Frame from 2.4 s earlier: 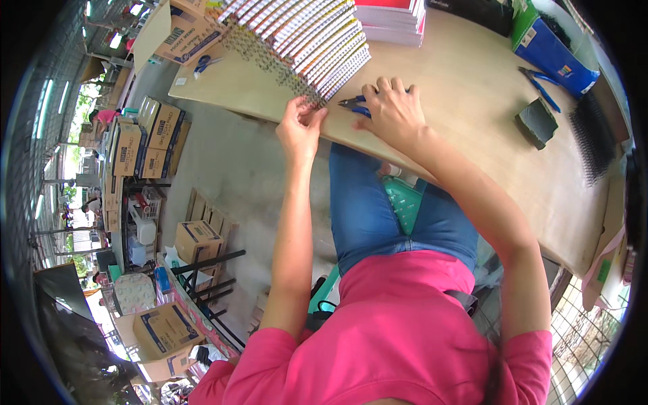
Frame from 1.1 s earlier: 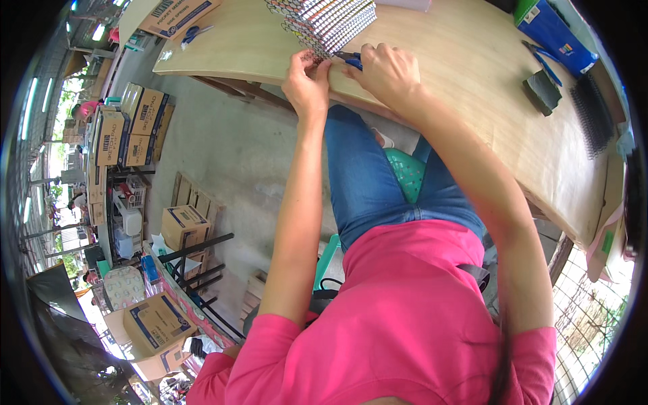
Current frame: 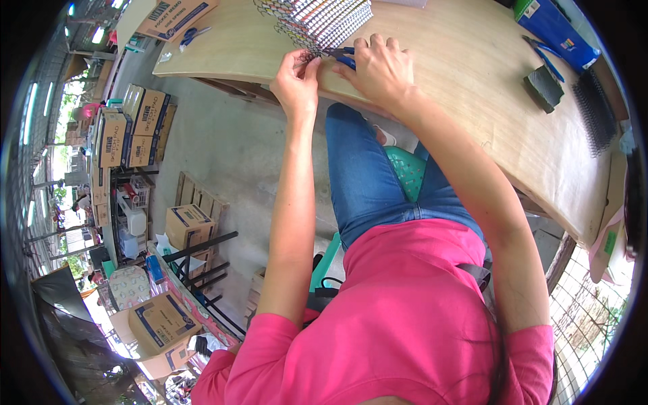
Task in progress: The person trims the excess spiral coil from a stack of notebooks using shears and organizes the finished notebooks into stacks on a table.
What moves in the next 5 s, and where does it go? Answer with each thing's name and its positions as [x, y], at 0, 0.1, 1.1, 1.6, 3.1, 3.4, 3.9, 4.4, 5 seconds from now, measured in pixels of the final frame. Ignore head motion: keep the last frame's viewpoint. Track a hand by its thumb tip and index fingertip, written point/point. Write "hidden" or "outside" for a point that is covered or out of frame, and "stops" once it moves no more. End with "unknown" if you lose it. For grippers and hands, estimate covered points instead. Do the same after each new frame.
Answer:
blue-handled cutting shears: [341, 55] [341, 54] [345, 52] [338, 54] [332, 42] [332, 43] [330, 37] [328, 34] [321, 28]
bunch of black coil offcuts: [305, 64] [306, 64] [305, 59] [306, 58] [294, 52] [293, 50] [289, 44] [287, 41] [282, 39]
left hand: [315, 59]/[306, 51] [316, 59]/[306, 51] [313, 55]/[307, 47] [313, 56]/[307, 47] [303, 45]/[300, 41] [302, 43]/[299, 38] [299, 36]/[298, 34] [296, 34]/[297, 32] [289, 33]/[285, 27]
right hand: [337, 68]/[366, 49] [336, 67]/[365, 48] [340, 68]/[365, 52] [332, 67]/[359, 54] [329, 60]/[358, 40] [328, 60]/[359, 44] [325, 55]/[358, 42] [323, 55]/[353, 41] [313, 50]/[349, 33]

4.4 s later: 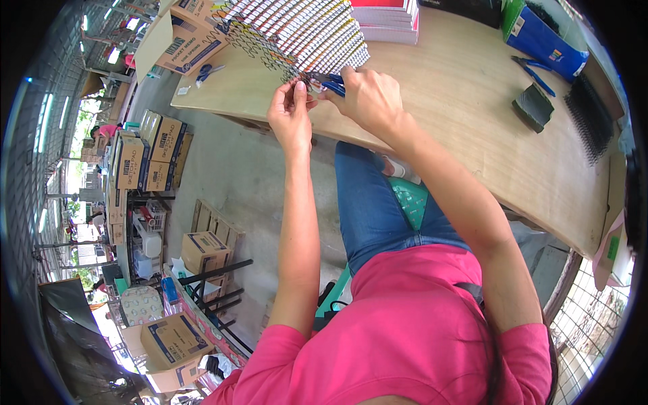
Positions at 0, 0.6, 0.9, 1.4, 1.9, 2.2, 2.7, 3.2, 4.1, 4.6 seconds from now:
blue-handled cutting shears: [328, 81] [321, 77] [322, 74] [326, 70] [323, 69] [472, 72] [528, 81] [330, 66] [319, 64] [316, 61]
bunch of black coil offcuts: [293, 89] [288, 87] [283, 87] [283, 85] [279, 89] [389, 63] hidden hidden hidden hidden
left hand: [300, 82]/[301, 79] [293, 82]/[290, 75] [288, 79]/[290, 74] [287, 76]/[288, 72] [285, 73]/[286, 73] [381, 50]/[388, 51] [518, 27]/[501, 3] [286, 74]/[267, 68] [288, 68]/[281, 62] [285, 69]/[283, 64]
right hand: [324, 101]/[350, 86] [315, 98]/[346, 79] [316, 93]/[347, 71] [319, 88]/[351, 67] [320, 86]/[347, 72] [472, 63]/[450, 69] [511, 76]/[508, 70] [336, 83]/[350, 53] [323, 77]/[343, 53] [321, 76]/[341, 51]

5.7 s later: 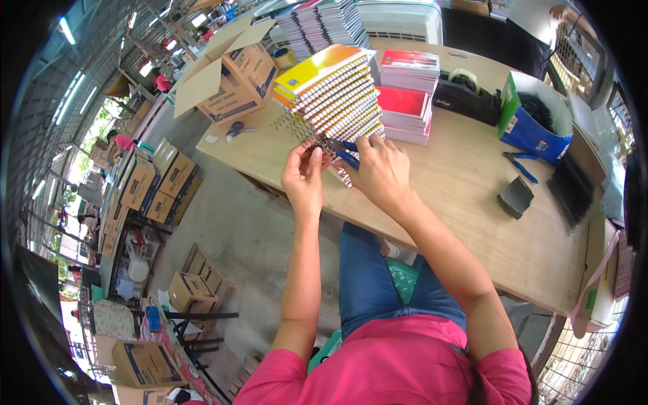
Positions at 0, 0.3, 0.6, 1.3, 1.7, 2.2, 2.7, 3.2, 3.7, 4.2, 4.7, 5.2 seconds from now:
blue-handled cutting shears: [343, 150] [354, 148] [352, 146] [341, 144] [349, 141] [346, 138] [337, 133] [331, 129] [332, 120] [331, 123] [327, 125] [333, 108]
bunch of black coil offcuts: [309, 153] [303, 155] [306, 149] [299, 146] [295, 148] [292, 144] [290, 137] [289, 132] [285, 129] [279, 135] [276, 134] [289, 122]
left hand: [316, 149]/[314, 142] [311, 149]/[311, 143] [317, 141]/[317, 139] [310, 140]/[309, 135] [305, 141]/[304, 134] [303, 136]/[301, 128] [299, 129]/[299, 123] [297, 126]/[296, 118] [296, 119]/[297, 118] [289, 126]/[287, 121] [286, 125]/[285, 118] [300, 112]/[293, 97]
right hand: [342, 165]/[362, 149] [349, 163]/[373, 149] [345, 160]/[370, 150] [340, 157]/[361, 144] [346, 155]/[369, 142] [343, 154]/[362, 137] [338, 151]/[359, 140] [328, 145]/[352, 135] [332, 135]/[359, 122] [330, 140]/[354, 123] [326, 141]/[348, 129] [328, 128]/[357, 111]

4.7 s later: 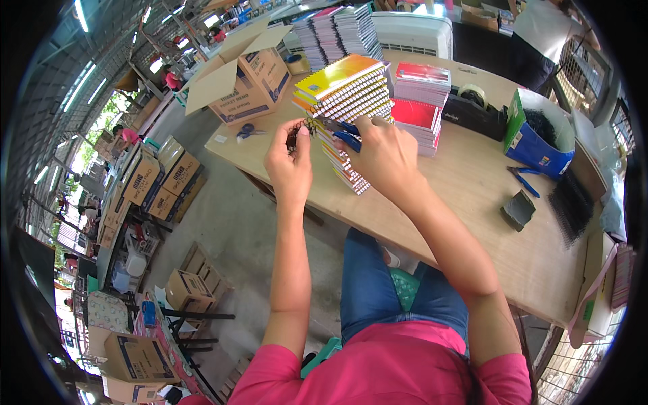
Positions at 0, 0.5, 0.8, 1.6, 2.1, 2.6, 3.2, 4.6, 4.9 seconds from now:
blue-handled cutting shears: [343, 132] [350, 116] [349, 116] [561, 203] [407, 134] [365, 130] [356, 133] [358, 141] [353, 150]
bunch of black coil offcuts: [294, 137] [308, 125] [307, 125] [536, 99] hidden hidden hidden hidden hidden
left hand: [304, 129]/[303, 122] [319, 117]/[313, 102] [316, 115]/[311, 106] [542, 98]/[533, 90] [286, 71]/[277, 65] [314, 84]/[320, 73] [313, 85]/[326, 75] stops
right hand: [342, 147]/[364, 137] [344, 134]/[373, 120] [345, 134]/[372, 124] [574, 211]/[557, 177] [401, 152]/[412, 122] [362, 149]/[376, 116] [359, 129]/[353, 134] [351, 156]/[367, 136] [350, 152]/[353, 148]

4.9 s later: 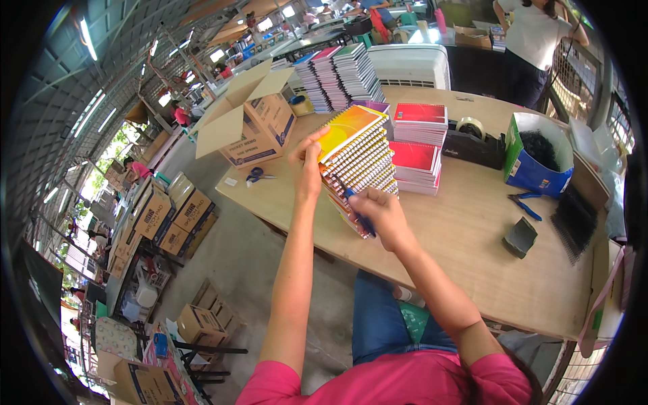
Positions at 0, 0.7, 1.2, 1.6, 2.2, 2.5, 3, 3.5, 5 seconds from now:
blue-handled cutting shears: [354, 201] [352, 208] [357, 209] [356, 210] [359, 213] [363, 215] [367, 213] [359, 216] [366, 224]
right hand: [352, 204]/[355, 199] [349, 213]/[355, 206] [355, 212]/[360, 204] [355, 220]/[362, 210] [356, 225]/[367, 206] [358, 225]/[366, 213] [364, 220]/[367, 213] [361, 227]/[366, 217] [362, 232]/[368, 224]

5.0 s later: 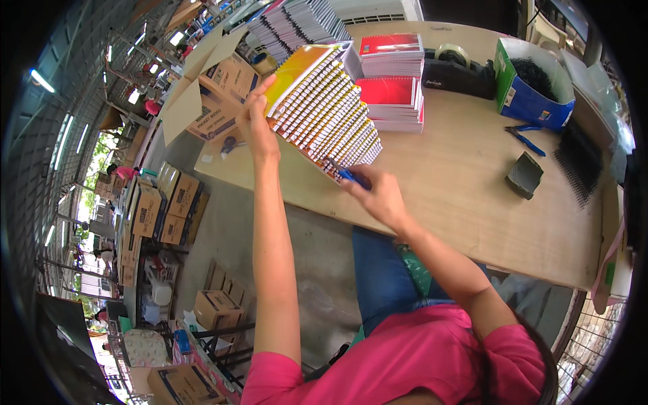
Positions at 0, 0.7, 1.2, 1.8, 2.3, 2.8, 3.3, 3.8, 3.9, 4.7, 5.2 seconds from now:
blue-handled cutting shears: [348, 175] [357, 182] [352, 191] [354, 189] [361, 193] [364, 195] [364, 195] [358, 190] [360, 192] [373, 195] [365, 191]
right hand: [345, 185]/[351, 175] [350, 185]/[358, 172] [345, 187]/[347, 191] [351, 187]/[353, 185] [359, 187]/[355, 192] [361, 190]/[359, 193] [360, 198]/[365, 192] [359, 201]/[365, 181] [357, 201]/[364, 189] [365, 189]/[367, 194] [367, 199]/[371, 186]

